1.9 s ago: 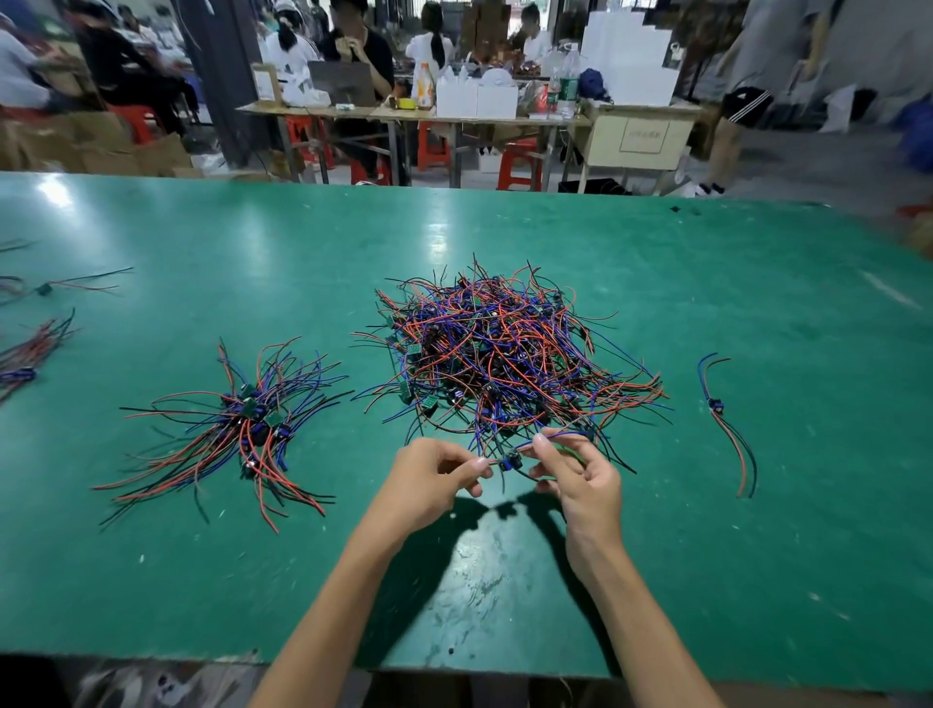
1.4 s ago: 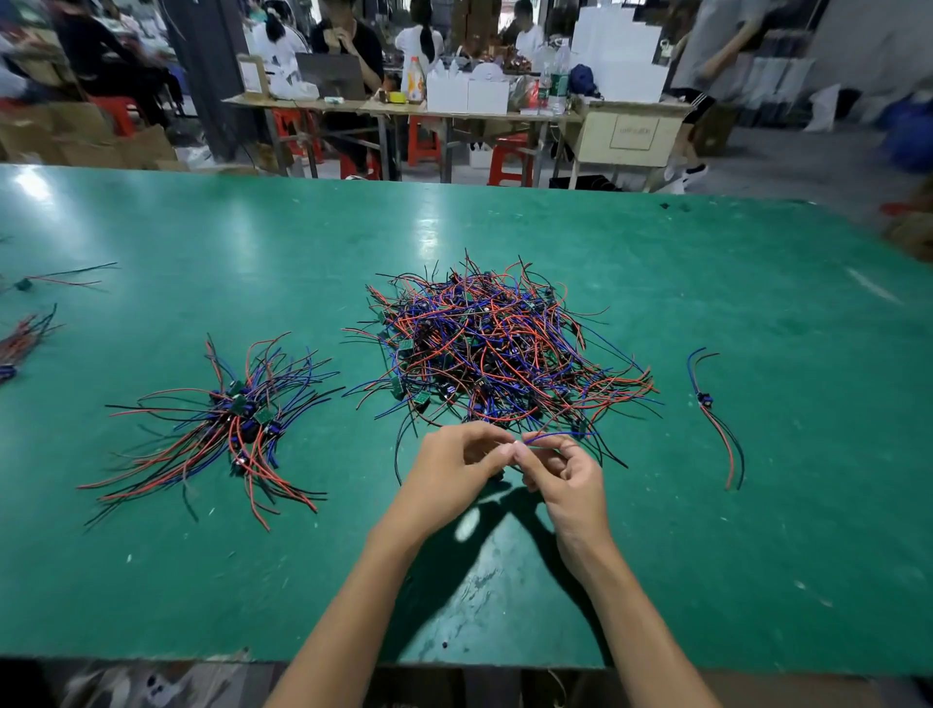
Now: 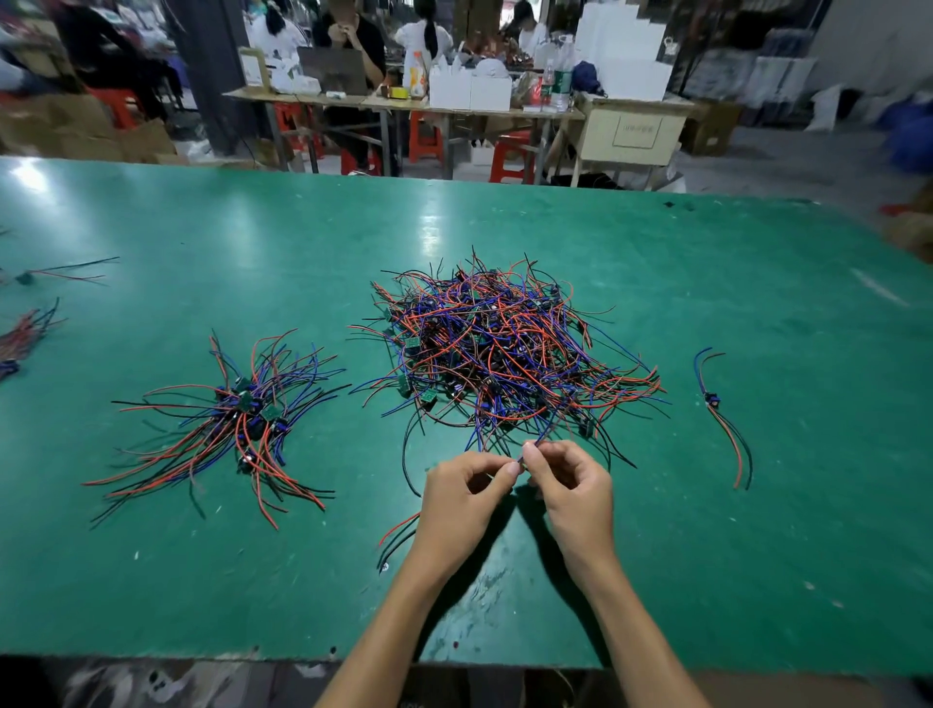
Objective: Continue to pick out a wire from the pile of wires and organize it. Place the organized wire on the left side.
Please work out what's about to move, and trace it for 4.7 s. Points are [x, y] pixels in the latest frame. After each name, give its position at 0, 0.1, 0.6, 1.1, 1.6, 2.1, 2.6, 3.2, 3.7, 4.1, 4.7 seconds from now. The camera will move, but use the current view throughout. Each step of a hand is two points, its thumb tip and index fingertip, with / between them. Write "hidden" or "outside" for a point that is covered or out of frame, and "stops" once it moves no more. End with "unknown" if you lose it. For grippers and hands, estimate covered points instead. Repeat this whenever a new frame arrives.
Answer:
small circuit module with red, blue and black wires: [513, 467] [511, 468] [495, 485] [494, 495] [497, 418] [472, 411] [477, 414] [482, 440] [511, 455] stops
left hand: [515, 465]/[521, 467] [513, 465]/[522, 465] [516, 472]/[523, 471] [525, 481]/[529, 488] [502, 394]/[515, 398] [466, 388]/[476, 395] [465, 395]/[470, 410] [465, 428]/[452, 440] [388, 444]/[400, 443] [419, 437]/[416, 404] [510, 445]/[527, 454]
right hand: [529, 445]/[524, 453] [523, 451]/[507, 454] [544, 432]/[521, 436] [581, 423]/[569, 422] [502, 458]/[519, 424] [481, 454]/[487, 421] [492, 458]/[498, 425] [509, 451]/[504, 437] [533, 436]/[532, 425] [524, 420]/[526, 416] [538, 432]/[516, 439]

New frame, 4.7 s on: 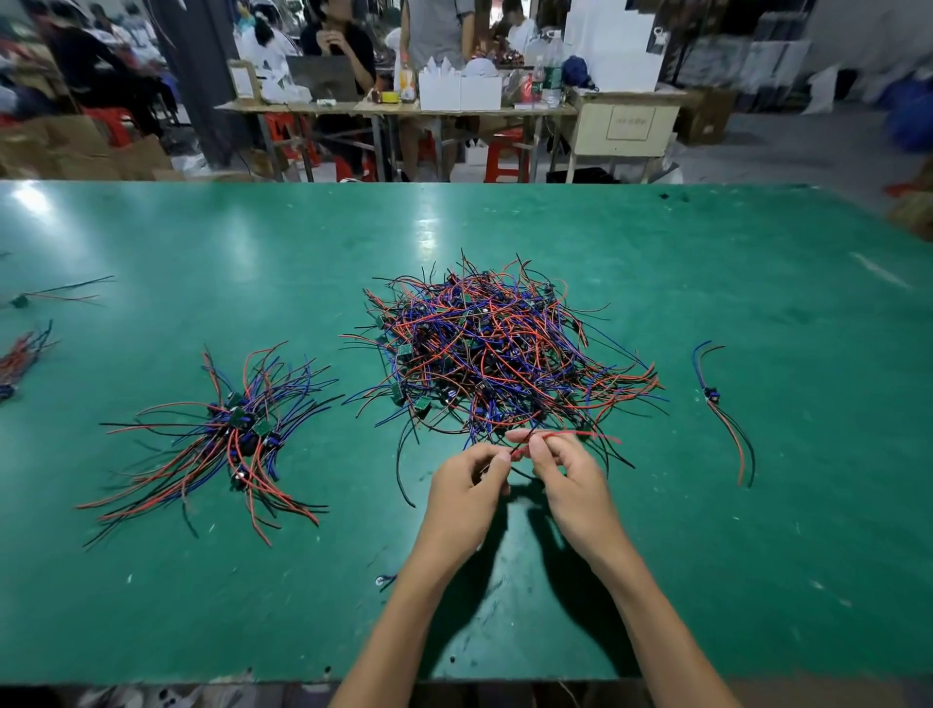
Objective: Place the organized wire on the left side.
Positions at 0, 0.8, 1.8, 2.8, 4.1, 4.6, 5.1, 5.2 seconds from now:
small circuit module with red, blue and black wires: [506, 460] [517, 488] [513, 487] [542, 446] [715, 320] [690, 396] [710, 381] [723, 386]
left hand: [503, 451]/[521, 460] [519, 471]/[534, 498] [518, 460]/[537, 485] [487, 450]/[493, 461] [445, 447]/[443, 438] [429, 457]/[435, 445] stops
right hand: [530, 437]/[508, 445] [535, 442]/[512, 449] [524, 444]/[505, 460] [549, 434]/[550, 411] [719, 313]/[721, 309] [666, 394]/[665, 378] [672, 374]/[677, 375] [650, 382]/[642, 362]

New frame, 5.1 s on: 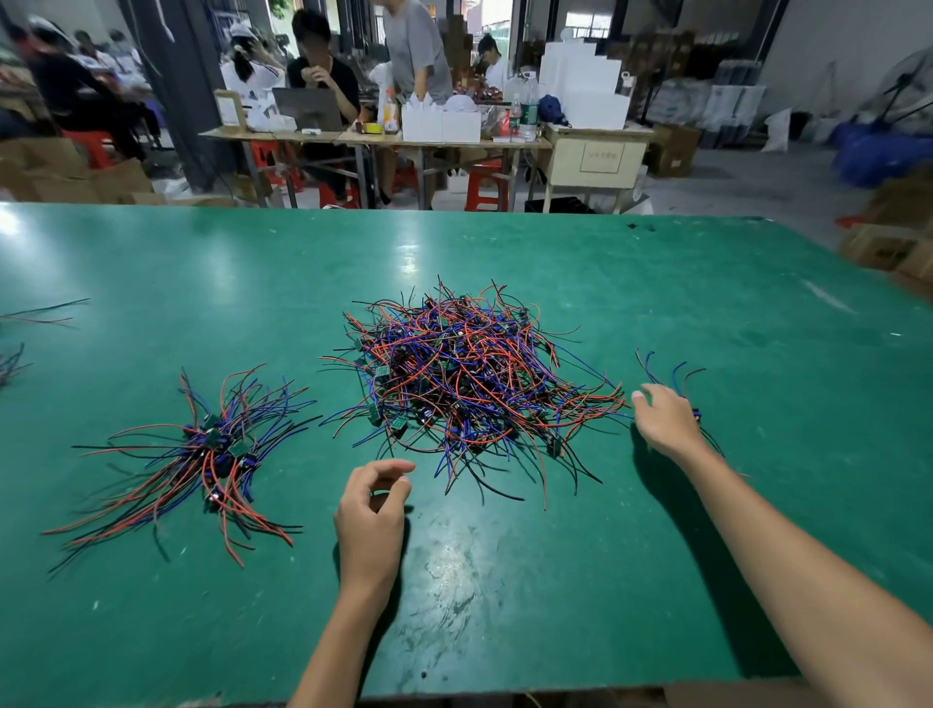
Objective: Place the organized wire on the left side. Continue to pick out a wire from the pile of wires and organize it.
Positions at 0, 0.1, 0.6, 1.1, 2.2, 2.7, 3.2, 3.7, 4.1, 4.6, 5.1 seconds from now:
small circuit module with red, blue and black wires: [554, 447] [554, 447] [554, 449] [536, 450] [538, 468] [524, 480] [492, 479] [473, 481] [476, 476] [476, 475] [483, 469]
left hand: [402, 480]/[413, 466] [403, 480]/[414, 465] [403, 482]/[414, 470] [409, 488]/[422, 477] [410, 466]/[425, 467] [503, 517]/[501, 512] [477, 474]/[478, 471] [455, 479]/[444, 471] [457, 480]/[436, 466] [460, 479]/[432, 460] [441, 466]/[428, 456]
right hand: [638, 394]/[643, 394] [618, 401]/[609, 382] [552, 451]/[546, 434] [523, 451]/[535, 448] [528, 478]/[537, 457] [522, 483]/[524, 468] [522, 495]/[496, 489] [481, 515]/[488, 532] [495, 471]/[489, 486] [487, 477]/[485, 486] [504, 465]/[494, 487]

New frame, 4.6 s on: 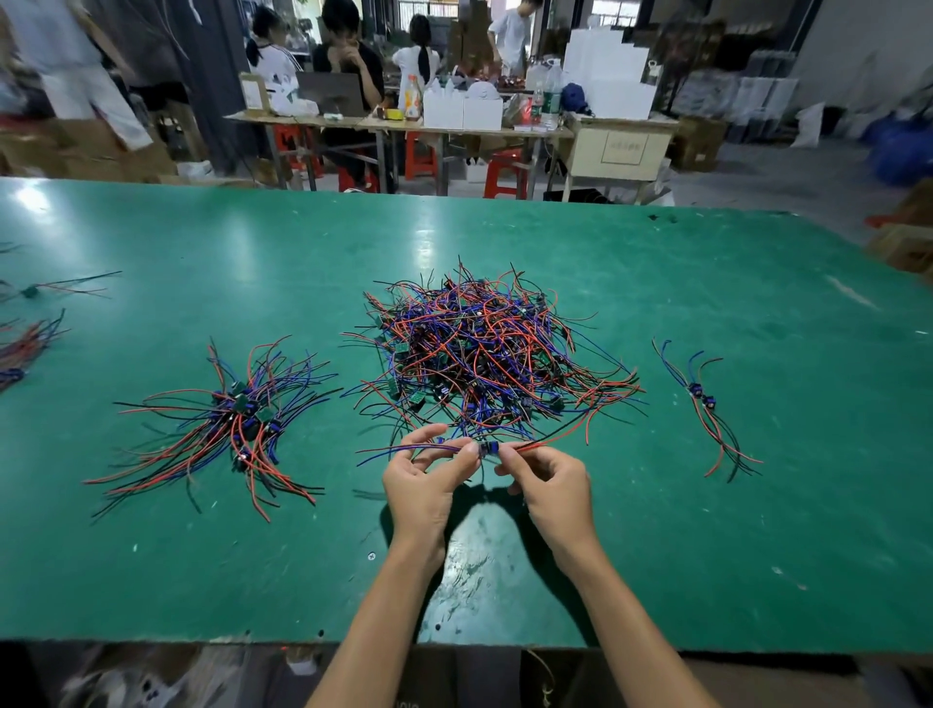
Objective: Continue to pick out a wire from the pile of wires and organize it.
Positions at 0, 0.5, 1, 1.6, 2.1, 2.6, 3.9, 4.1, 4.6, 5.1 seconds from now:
small circuit module with red, blue and black wires: [490, 448] [497, 443] [507, 455] [495, 452] [498, 436] [503, 435] [516, 436] [533, 437] [546, 439] [560, 436]
left hand: [476, 449]/[448, 430] [457, 436]/[444, 426] [492, 451]/[484, 432] [478, 489]/[497, 440] [490, 420]/[510, 434] [507, 430]/[511, 442] [495, 415]/[517, 444] [500, 439]/[507, 454] [522, 448]/[524, 459] [508, 456]/[512, 472]
right hand: [502, 448]/[499, 457] [518, 439]/[507, 459] [513, 435]/[508, 464] [506, 433]/[505, 457] [513, 422]/[502, 439] [515, 428]/[499, 423] [539, 418]/[525, 426] [558, 420]/[543, 426] [526, 445]/[541, 422] [540, 440]/[558, 417]

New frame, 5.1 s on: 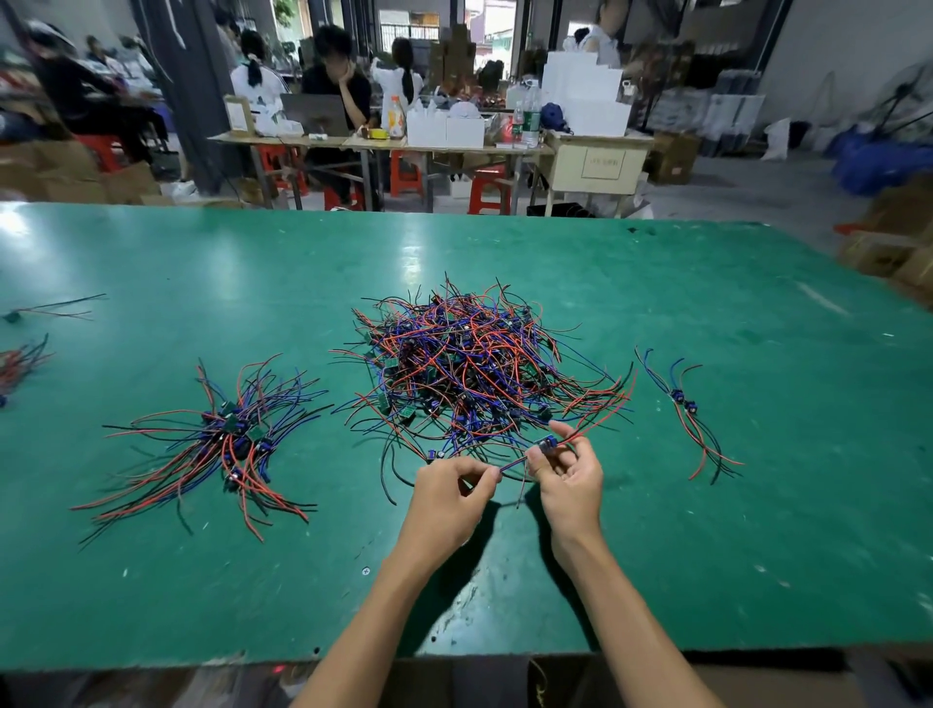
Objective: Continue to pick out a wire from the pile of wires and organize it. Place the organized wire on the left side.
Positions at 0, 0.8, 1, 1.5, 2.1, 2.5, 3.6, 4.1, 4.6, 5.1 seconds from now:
small circuit module with red, blue and black wires: [548, 445] [596, 411] [607, 397] [612, 405] [671, 351] [644, 397] [696, 375] [674, 382] [648, 380] [576, 396]
left hand: [498, 467]/[502, 482] [460, 459]/[465, 468] stops
right hand: [529, 450]/[545, 426] [577, 413]/[595, 397] [581, 408]/[607, 388] [588, 404]/[607, 392] [674, 340]/[664, 331] [670, 404]/[648, 401] [716, 410]/[703, 387] [677, 390]/[679, 386] [645, 387]/[653, 396] [646, 383]/[652, 396]

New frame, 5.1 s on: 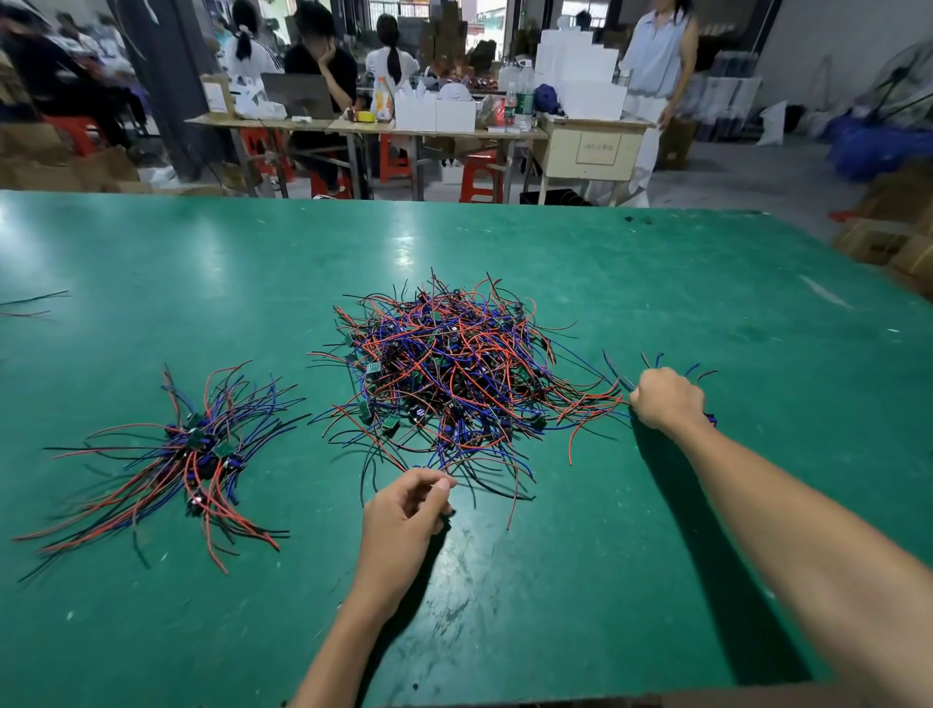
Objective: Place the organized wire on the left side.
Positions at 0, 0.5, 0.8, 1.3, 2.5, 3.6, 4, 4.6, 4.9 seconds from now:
small circuit module with red, blue and black wires: [573, 405] [455, 439] [366, 439] [218, 412] hidden hidden hidden hidden hidden
small circuit module with red, blue and black wires: hidden hidden hidden [599, 429] [521, 490] [552, 406] [539, 415] [496, 470] [511, 477]
left hand: [447, 483]/[454, 487] [445, 414]/[477, 429] [344, 399]/[382, 397] [272, 436]/[226, 411] [525, 465]/[530, 472] [499, 415]/[427, 377] [514, 428]/[527, 434] [457, 484]/[490, 461] [506, 472]/[515, 469]
right hand: [646, 387]/[653, 402] [444, 448]/[448, 435] [397, 482]/[397, 435] [585, 432]/[587, 428] [525, 502]/[525, 487] [550, 407]/[557, 385] [551, 403]/[555, 398] [514, 465]/[513, 454] [519, 469]/[518, 464]

